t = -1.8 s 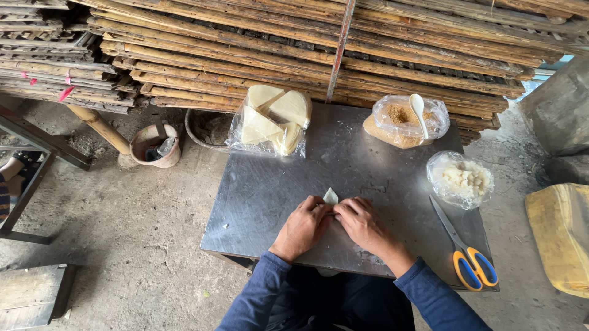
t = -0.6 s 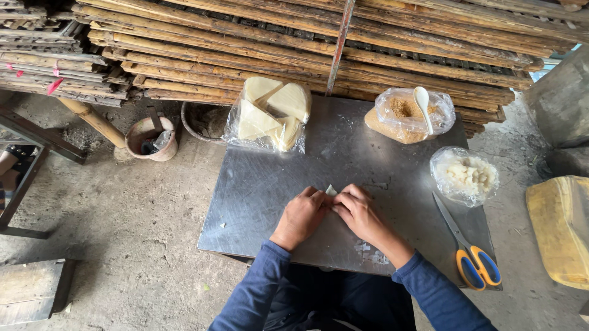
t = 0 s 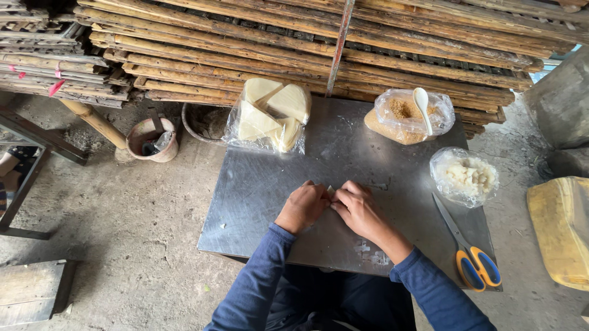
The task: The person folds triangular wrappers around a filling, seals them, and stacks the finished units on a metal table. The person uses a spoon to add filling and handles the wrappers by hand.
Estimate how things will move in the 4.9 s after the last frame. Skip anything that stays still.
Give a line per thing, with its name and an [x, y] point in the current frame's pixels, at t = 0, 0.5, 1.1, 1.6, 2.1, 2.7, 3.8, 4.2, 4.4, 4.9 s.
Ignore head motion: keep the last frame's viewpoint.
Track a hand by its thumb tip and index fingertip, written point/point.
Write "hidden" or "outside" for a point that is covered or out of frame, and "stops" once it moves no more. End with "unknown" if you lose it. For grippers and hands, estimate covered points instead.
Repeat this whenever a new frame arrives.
small rolled filled wrapper: [329, 193] [329, 192] [329, 192] [324, 189] [327, 198] [324, 199] [336, 259] hidden hidden hidden
left hand: [326, 201]/[324, 198] [328, 198]/[325, 194] [326, 196]/[325, 193] [315, 180]/[315, 177] [308, 174]/[309, 173] [306, 174]/[306, 172] [306, 176]/[307, 173] [307, 174]/[306, 170] [294, 168]/[293, 164] [227, 138]/[218, 134]
right hand: [333, 204]/[335, 199] [333, 203]/[333, 197] [334, 200]/[333, 194] [327, 203]/[331, 179] [320, 233]/[332, 197] [318, 231]/[328, 197] [349, 265]/[346, 262] [346, 273]/[348, 269] [346, 263]/[350, 253] [358, 294]/[349, 284]

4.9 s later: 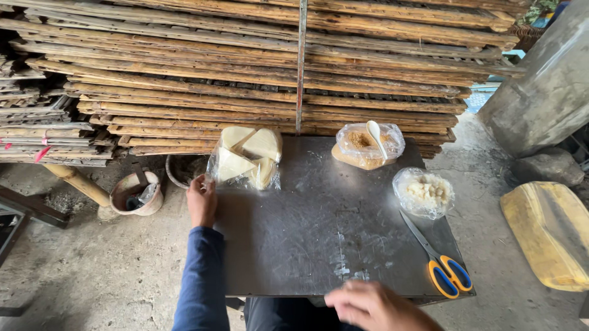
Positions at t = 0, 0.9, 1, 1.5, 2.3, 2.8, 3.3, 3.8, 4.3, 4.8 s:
left hand: [211, 179]/[202, 176] [214, 168]/[210, 167] [210, 167]/[207, 168] [211, 170]/[207, 169] [264, 184]/[262, 177] [253, 179]/[241, 164] [246, 177]/[236, 162] [245, 177]/[238, 164] [245, 176]/[238, 163] [240, 176]/[235, 163]
right hand: [342, 312]/[333, 303] [282, 177]/[285, 176] [285, 171]/[288, 171] [264, 204]/[264, 192] [274, 173]/[272, 165] [267, 182]/[265, 176] stops

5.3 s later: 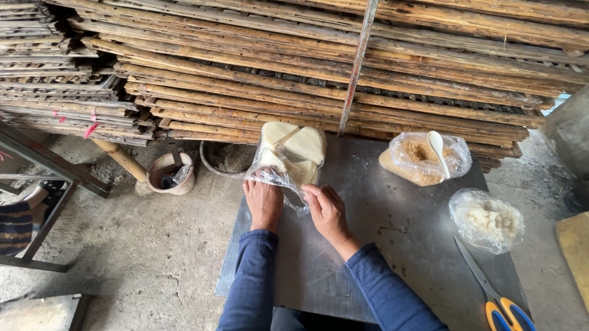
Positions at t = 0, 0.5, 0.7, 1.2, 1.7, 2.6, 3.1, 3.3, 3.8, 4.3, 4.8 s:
small stack of pale triangular wrappers: hidden [276, 189] [256, 210] [215, 244] [250, 205] [349, 206] [371, 194] [368, 181] [357, 188] [356, 192] [357, 194]
left hand: [275, 178]/[270, 168] [262, 198]/[259, 191] [245, 215]/[246, 208] [196, 242]/[202, 225] [234, 199]/[241, 186] [334, 193]/[343, 190] [354, 195]/[349, 184] [349, 192]/[359, 183] [350, 194]/[357, 184] [353, 197]/[357, 189] [356, 198]/[358, 191]
right hand: [308, 192]/[305, 186] [310, 189]/[308, 183] [309, 191]/[306, 185] [279, 227]/[278, 209] [269, 281]/[267, 272] [380, 214]/[361, 204] [382, 194]/[384, 184] [367, 193]/[373, 182] [365, 200]/[368, 185] [368, 200]/[369, 191] [366, 202]/[369, 194]

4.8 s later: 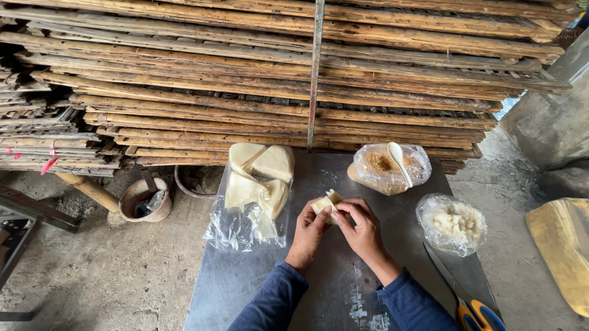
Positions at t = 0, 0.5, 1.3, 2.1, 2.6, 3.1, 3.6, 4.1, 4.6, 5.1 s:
small stack of pale triangular wrappers: [327, 205] [328, 208] [293, 195] [289, 198] [293, 196] [317, 196] [314, 201] [313, 205] [290, 196] [287, 196]
thin translucent triangular wrapper: hidden hidden [355, 195] [317, 189] stops
thin translucent triangular wrapper: hidden hidden hidden hidden hidden hidden hidden [321, 194] [343, 185] [325, 192]
left hand: [327, 209]/[329, 201] [329, 210]/[329, 202] [286, 192]/[284, 188] [282, 193]/[279, 189] [288, 191]/[285, 187] [306, 195]/[315, 190] [308, 197]/[314, 193] [314, 197]/[313, 194] [290, 190]/[290, 188] [282, 190]/[281, 186]
right hand: [335, 212]/[338, 205] [343, 207]/[342, 205] [369, 195]/[370, 191] [330, 203]/[325, 197] [324, 210]/[325, 204] [318, 204]/[321, 189] [325, 199]/[325, 192] [335, 191]/[330, 191] [356, 184]/[355, 181] [329, 209]/[323, 203]

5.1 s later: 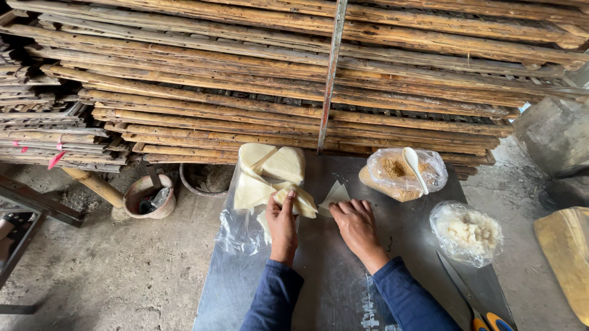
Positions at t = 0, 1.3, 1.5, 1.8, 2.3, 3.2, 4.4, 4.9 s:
small stack of pale triangular wrappers: [295, 199] [302, 201] [309, 203] [321, 207] [312, 202] [297, 201] [298, 201] [324, 202]
thin translucent triangular wrapper: [342, 199] [331, 199] [330, 202] [330, 202] [330, 202] [330, 202] hidden hidden
thin translucent triangular wrapper: hidden hidden hidden hidden [344, 189] [341, 177] [315, 200] [305, 205]
left hand: [291, 193]/[289, 189] [298, 192]/[298, 189] [308, 194]/[307, 192] [324, 202]/[321, 199] [307, 194]/[306, 192] [289, 190]/[290, 186] [292, 191]/[293, 186] [319, 201]/[326, 196]
right hand: [338, 214]/[332, 206] [337, 223]/[333, 212] [332, 210]/[336, 199] [329, 211]/[331, 202] [360, 190]/[359, 187] [359, 194]/[357, 188] [332, 222]/[329, 217] [329, 208]/[334, 195]

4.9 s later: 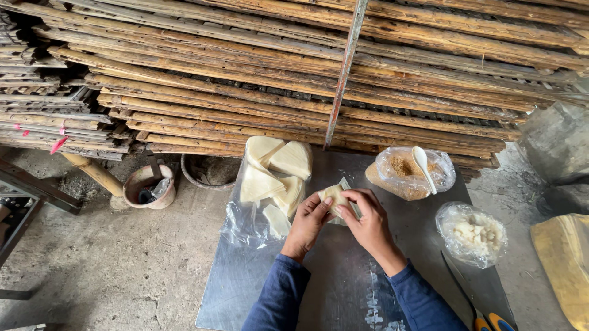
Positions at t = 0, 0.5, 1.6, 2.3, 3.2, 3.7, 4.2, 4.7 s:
small stack of pale triangular wrappers: [335, 200] [334, 207] [326, 201] [306, 197] [306, 201] [307, 201] [335, 205] [337, 211]
thin translucent triangular wrapper: hidden hidden [364, 189] [362, 197] [342, 201] stops
left hand: [329, 199]/[336, 194] [335, 201]/[333, 198] [322, 193]/[318, 191] [299, 186]/[300, 180] [304, 188]/[304, 181] [304, 188]/[305, 182] [332, 199]/[339, 195] [341, 208]/[339, 201]
right hand: [341, 206]/[346, 193] [344, 204]/[344, 195] [376, 187]/[374, 183] [378, 194]/[374, 193] [346, 223]/[340, 213] [344, 231]/[337, 220] [342, 214]/[347, 201] [349, 211]/[350, 204]

